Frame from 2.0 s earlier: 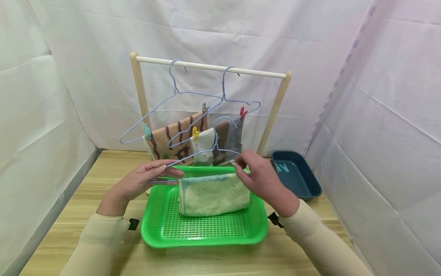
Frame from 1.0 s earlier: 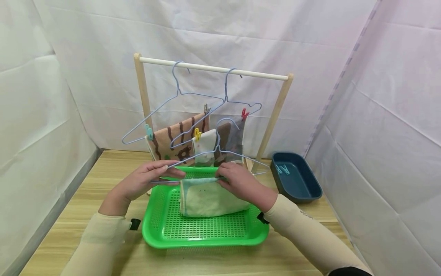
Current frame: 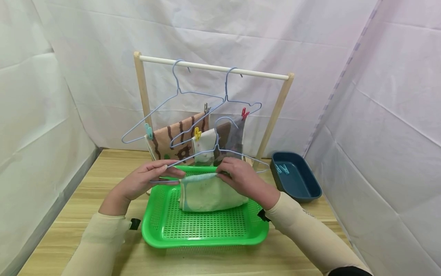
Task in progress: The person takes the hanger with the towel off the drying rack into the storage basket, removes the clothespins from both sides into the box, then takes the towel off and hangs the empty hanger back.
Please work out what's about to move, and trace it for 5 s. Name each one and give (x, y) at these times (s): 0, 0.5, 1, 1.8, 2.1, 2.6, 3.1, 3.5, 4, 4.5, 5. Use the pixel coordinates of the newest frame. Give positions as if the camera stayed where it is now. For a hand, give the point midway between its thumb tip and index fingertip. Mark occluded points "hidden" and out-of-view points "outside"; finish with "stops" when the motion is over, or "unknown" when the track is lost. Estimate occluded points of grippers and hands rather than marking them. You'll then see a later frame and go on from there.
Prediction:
pale green towel: (212, 192) (211, 189) (212, 185) (212, 184) (213, 183) (214, 180) (215, 177) (217, 175) (219, 173) (223, 177) (221, 182)
right hand: (216, 177) (217, 173) (220, 169) (223, 162) (225, 159) (227, 155) (230, 150) (233, 147) (236, 143) (240, 141) (238, 148)

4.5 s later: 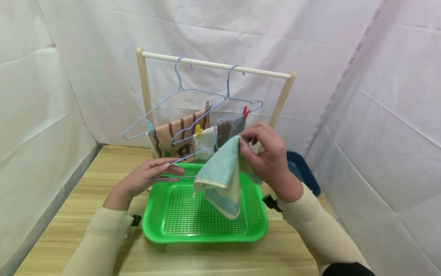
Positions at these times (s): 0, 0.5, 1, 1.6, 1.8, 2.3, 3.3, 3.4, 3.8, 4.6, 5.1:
light blue wire hanger: (214, 150) (215, 149) (215, 150) (215, 149) (215, 149) (216, 148) (214, 148) (214, 148) (215, 144) (220, 125) (230, 106)
pale green towel: (224, 175) (222, 180) (218, 193) (209, 203) (208, 206) (207, 209) stops
left hand: (174, 166) (173, 165) (174, 165) (174, 165) (173, 165) (174, 165) (172, 165) (172, 164) (174, 162) (176, 145) (186, 127)
right hand: (242, 139) (240, 146) (226, 162) (220, 179) (221, 185) (222, 197) (224, 207) (225, 209) (226, 210) (229, 201) (227, 201)

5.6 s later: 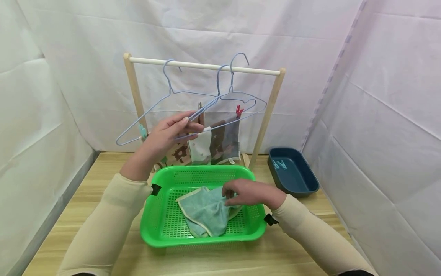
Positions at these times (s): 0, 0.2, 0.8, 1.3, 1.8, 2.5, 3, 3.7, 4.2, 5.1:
light blue wire hanger: (231, 96) (239, 94) (247, 98) (247, 103) (248, 104) (253, 104) stops
left hand: (193, 116) (200, 114) (213, 115) (215, 120) (217, 123) (204, 130) (176, 125) (182, 129) (181, 127) (174, 123)

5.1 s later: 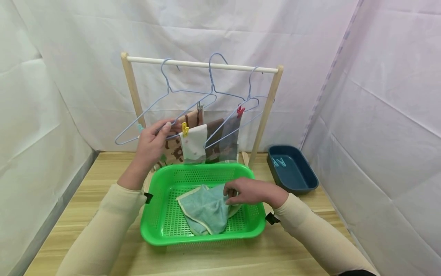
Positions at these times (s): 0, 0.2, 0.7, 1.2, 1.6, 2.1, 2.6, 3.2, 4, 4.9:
blue notched wire hanger: (213, 94) (209, 92) (201, 88) (186, 87) (178, 91) (183, 102) (195, 120) (197, 130) (208, 148) (209, 148)
white, brown and gray striped towel: (212, 141) (210, 140) (206, 138) (196, 139) (191, 141) (191, 149) (195, 178) (197, 181) (203, 190) (205, 190)
red clothespin: (240, 111) (239, 108) (233, 103) (226, 103) (222, 107) (229, 125) (235, 149) (236, 158) (241, 173) (242, 172)
yellow clothespin: (185, 129) (182, 128) (172, 128) (157, 130) (148, 133) (145, 143) (151, 155) (155, 162) (167, 175) (171, 175)
left hand: (172, 122) (168, 122) (157, 121) (139, 124) (129, 128) (128, 136) (134, 146) (139, 153) (155, 166) (159, 168)
right hand: (225, 202) (225, 202) (227, 202) (227, 201) (227, 201) (227, 202) (226, 206) (227, 210) (244, 177) (238, 175)

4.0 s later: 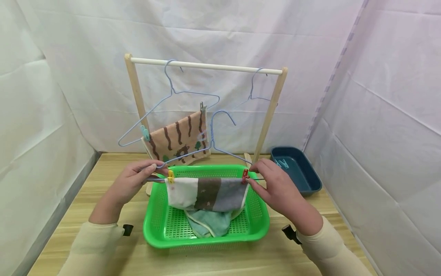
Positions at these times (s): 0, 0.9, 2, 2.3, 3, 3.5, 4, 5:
red clothespin: (245, 175) (246, 175) (246, 175) (246, 175) (246, 173) (252, 167) (261, 158) (282, 148)
right hand: (248, 180) (242, 177) (243, 176) (244, 174) (245, 171) (254, 163) (261, 155) (281, 145)

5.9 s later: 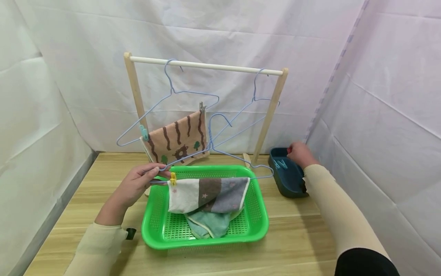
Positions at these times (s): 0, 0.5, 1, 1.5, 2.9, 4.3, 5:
white, brown and gray striped towel: (208, 195) (208, 195) (208, 194) (208, 195) (207, 192) (219, 187) (220, 187)
red clothespin: (289, 150) (289, 156) hidden hidden hidden (288, 166) (288, 166)
right hand: (291, 156) (291, 159) (292, 163) (290, 166) (249, 158) (168, 182) (169, 184)

